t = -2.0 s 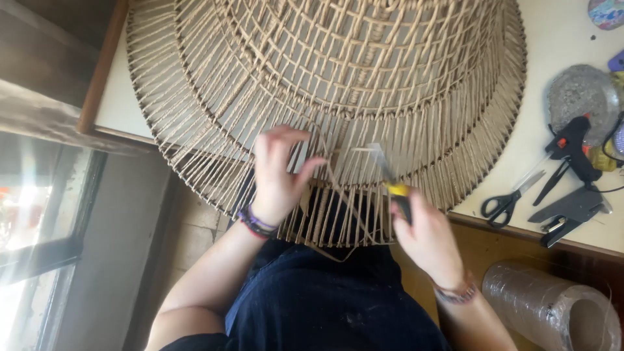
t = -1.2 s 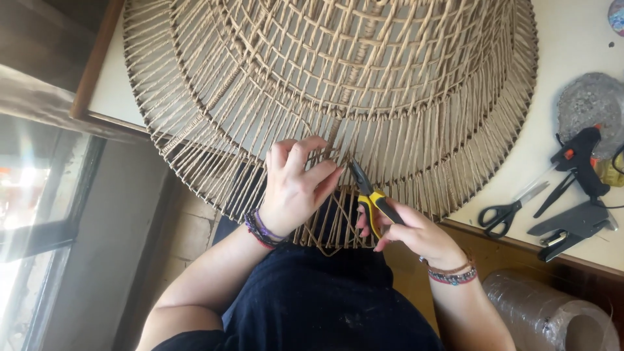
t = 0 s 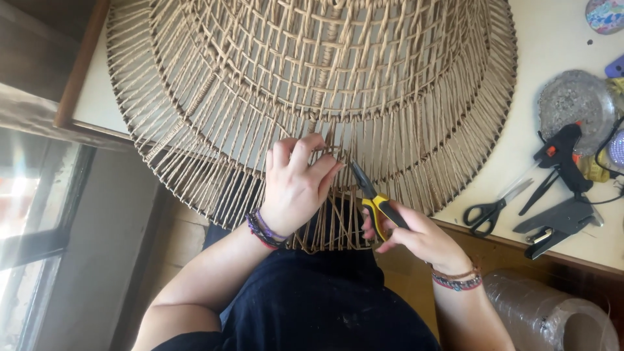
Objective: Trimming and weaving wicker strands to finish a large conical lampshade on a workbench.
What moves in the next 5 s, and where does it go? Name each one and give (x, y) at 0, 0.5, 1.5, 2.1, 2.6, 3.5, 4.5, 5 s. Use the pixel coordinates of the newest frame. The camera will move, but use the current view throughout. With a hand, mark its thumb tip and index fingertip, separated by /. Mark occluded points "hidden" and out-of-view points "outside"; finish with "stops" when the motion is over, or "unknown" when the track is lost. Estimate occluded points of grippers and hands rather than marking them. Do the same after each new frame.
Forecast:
yellow and black needle-nose pliers: (374, 202) (438, 183) (386, 200) (325, 212) (312, 195) (331, 202) (388, 215) (366, 211)
long loose wicker strand: (343, 161) (382, 148) (315, 151) (249, 143) (257, 143) (276, 146) (327, 169) (323, 169)
left hand: (337, 162)/(327, 167) (330, 173)/(328, 151) (267, 177)/(233, 112) (275, 185)/(276, 179) (275, 160)/(266, 159) (298, 171)/(283, 170) (310, 183)/(279, 165) (329, 174)/(317, 182)
right hand: (392, 235)/(366, 211) (431, 211)/(436, 193) (381, 227)/(387, 210) (337, 241)/(322, 223) (323, 231)/(307, 216) (342, 234)/(326, 209) (393, 241)/(383, 237) (379, 244)/(355, 225)

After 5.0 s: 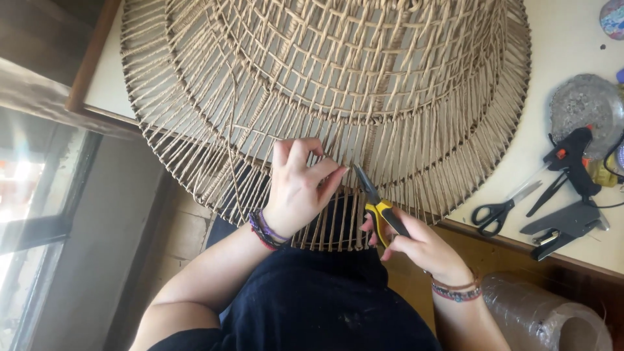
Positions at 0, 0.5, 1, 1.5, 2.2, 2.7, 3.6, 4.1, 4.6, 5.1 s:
yellow and black needle-nose pliers: (377, 206) (415, 218) (397, 197) (439, 176) (387, 203) (349, 218) (388, 215) (348, 217) (393, 237) (362, 210)
long loose wicker strand: (336, 162) (362, 164) (369, 161) (394, 148) (340, 171) (289, 175) (323, 163) (311, 173) (344, 180) (331, 175)
left hand: (343, 167)/(331, 175) (339, 190)/(339, 174) (368, 164)/(356, 171) (342, 168)/(321, 138) (266, 161)/(236, 97) (304, 189)/(305, 183) (281, 183)/(271, 159) (319, 175)/(306, 172) (320, 198)/(320, 171) (331, 177)/(323, 182)
right hand: (390, 239)/(366, 219) (425, 248)/(410, 244) (417, 230)/(386, 210) (439, 198)/(446, 177) (390, 226)/(393, 208) (360, 245)/(345, 228) (389, 243)/(386, 224) (359, 250)/(341, 216) (399, 266)/(389, 252) (377, 247)/(351, 220)

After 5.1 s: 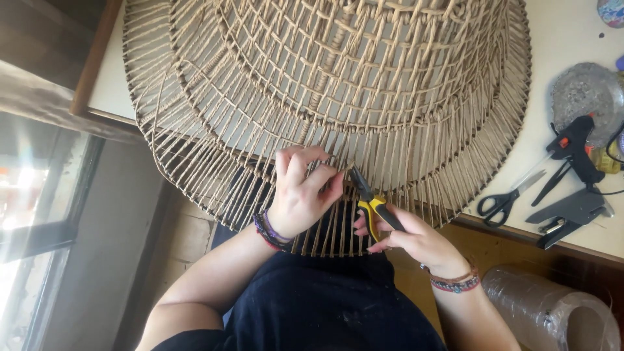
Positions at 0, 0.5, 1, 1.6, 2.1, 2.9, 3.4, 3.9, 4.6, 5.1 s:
yellow and black needle-nose pliers: (371, 204) (449, 205) (399, 225) (306, 210) (304, 201) (297, 214) (300, 231) (282, 209) (290, 200) (293, 197)
long loose wicker strand: (341, 168) (393, 160) (385, 169) (361, 160) (435, 145) (415, 180) (390, 172) (408, 175) (420, 163) (377, 160)
left hand: (341, 171)/(332, 177) (324, 186)/(320, 171) (395, 236)/(415, 216) (318, 212)/(324, 200) (313, 207)/(318, 196) (331, 213)/(333, 207) (308, 227)/(314, 230) (295, 211)/(300, 202) (302, 205)/(301, 196) (303, 202)/(303, 194)
right hand: (387, 239)/(360, 213) (449, 236)/(438, 221) (405, 252)/(417, 214) (366, 160)/(358, 174) (513, 203)/(494, 204) (352, 227)/(347, 225) (442, 193)/(423, 220) (490, 202)/(468, 230) (477, 178)/(473, 191) (403, 168)/(411, 176)

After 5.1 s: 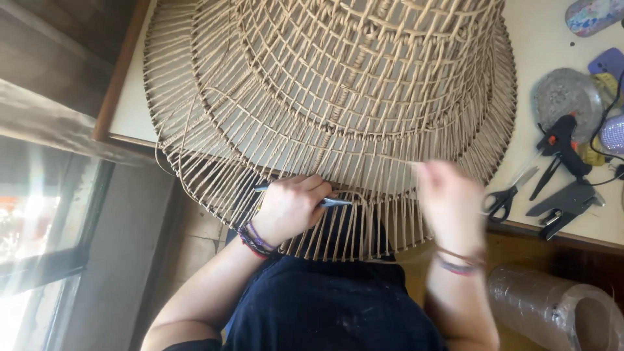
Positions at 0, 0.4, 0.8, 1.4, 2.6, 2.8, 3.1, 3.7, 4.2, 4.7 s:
long loose wicker strand: (395, 159) (403, 160) (398, 159) (412, 152) (411, 151) (396, 154) (421, 156) (370, 153) (409, 135) (439, 154)
right hand: (416, 166)/(423, 173) (427, 169)/(438, 171) (423, 169)/(430, 170) (455, 153)/(455, 156) (460, 152)/(461, 155) (428, 161)/(435, 160) (478, 163)/(468, 171) (384, 159)/(388, 165) (428, 143)/(439, 142) (490, 166)/(479, 178)

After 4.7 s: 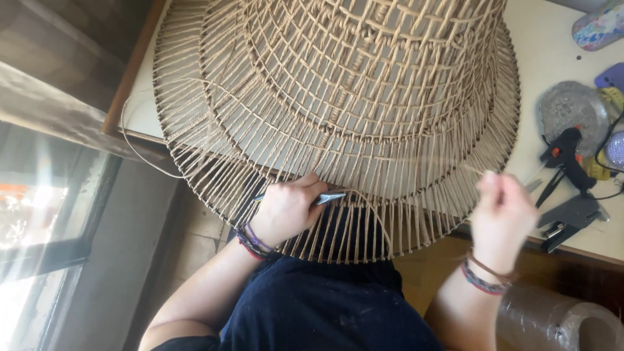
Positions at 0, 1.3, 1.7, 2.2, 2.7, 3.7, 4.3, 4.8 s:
yellow and black needle-nose pliers: (314, 199) (314, 198) (313, 198) (313, 199) (312, 198) (310, 200) (264, 180) (221, 137)
long loose wicker strand: (439, 160) (392, 156) (388, 158) (362, 154) (369, 154) (382, 154) (403, 156) (362, 150)
left hand: (326, 197)/(325, 193) (322, 203)/(323, 194) (321, 202)/(323, 193) (321, 204)/(323, 192) (320, 203)/(321, 194) (320, 204)/(320, 195) (276, 170)/(274, 177) (242, 129)/(235, 131)
right hand: (490, 173)/(478, 186) (420, 157)/(424, 163) (414, 163)/(421, 163) (382, 159)/(383, 160) (391, 161)/(403, 173) (410, 153)/(420, 176) (434, 158)/(443, 168) (387, 171)/(396, 180)

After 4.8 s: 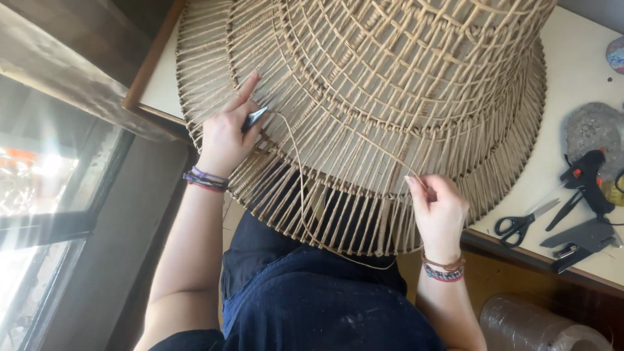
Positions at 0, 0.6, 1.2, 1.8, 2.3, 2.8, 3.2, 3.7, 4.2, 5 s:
yellow and black needle-nose pliers: (246, 123) (335, 212) (467, 206) (379, 205) (398, 203) (392, 211) (386, 196) (414, 217) (426, 201) (426, 202)
long loose wicker strand: (385, 152) (396, 161) (404, 171) (374, 162) (381, 162) (359, 171) (360, 163) (388, 174) (387, 165) (411, 166)
left hand: (268, 117)/(261, 118) (352, 179)/(346, 203) (296, 145)/(312, 173) (340, 169)/(335, 170) (335, 160)/(327, 160) (361, 171)/(354, 176) (358, 163)/(349, 164) (389, 173)/(380, 177) (381, 170)/(372, 151) (420, 164)/(411, 168)
right hand: (409, 176)/(416, 185) (328, 253)/(360, 195) (457, 237)/(444, 229) (392, 236)/(372, 226) (396, 232)/(398, 212) (397, 241)/(383, 227) (397, 226)/(379, 220) (417, 248)/(404, 234) (430, 227)/(420, 219) (436, 230)/(411, 214)

